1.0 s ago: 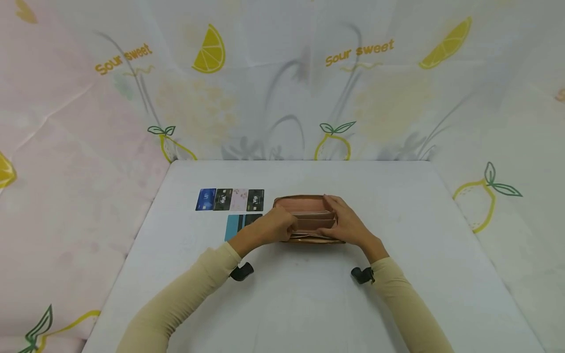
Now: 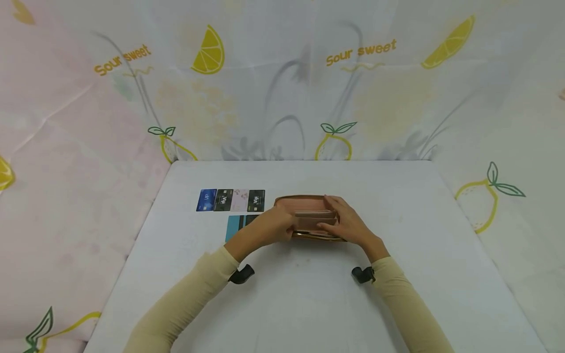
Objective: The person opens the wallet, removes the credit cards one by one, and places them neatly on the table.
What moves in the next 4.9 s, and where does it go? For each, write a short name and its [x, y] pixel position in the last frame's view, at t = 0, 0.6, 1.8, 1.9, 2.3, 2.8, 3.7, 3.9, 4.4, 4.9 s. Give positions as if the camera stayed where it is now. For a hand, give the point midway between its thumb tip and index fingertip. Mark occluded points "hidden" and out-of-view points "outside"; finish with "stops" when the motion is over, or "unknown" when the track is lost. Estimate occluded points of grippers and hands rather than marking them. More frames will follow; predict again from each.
silver-white card with a black stripe: hidden [301, 230] [247, 218] [240, 219] [219, 225] [214, 230] stops
left hand: [287, 232] [287, 227] [231, 218] [226, 218] [204, 225] [200, 229] [202, 237] [205, 242] [206, 242] [237, 223]

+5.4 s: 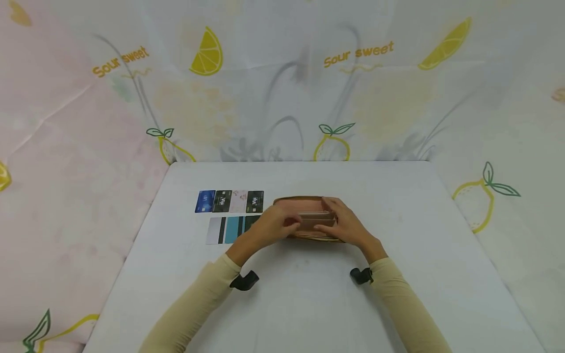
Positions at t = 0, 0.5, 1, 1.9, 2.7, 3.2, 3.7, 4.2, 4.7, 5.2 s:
plain black card: hidden hidden hidden hidden hidden hidden [327, 228] [313, 223] [284, 215] [242, 213]
left hand: [296, 225] [309, 237] [311, 241] [313, 241] [320, 242] [323, 236] [312, 228] [296, 220] [268, 214] [226, 213]

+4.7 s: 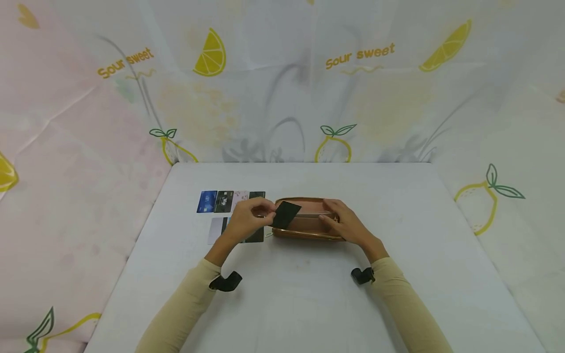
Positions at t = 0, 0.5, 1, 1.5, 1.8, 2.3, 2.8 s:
plain black card: [286, 215] [244, 213] [208, 220] [192, 231] stops
left hand: [270, 214] [228, 212] [193, 220] [177, 228] [178, 229] [177, 233] [185, 233]

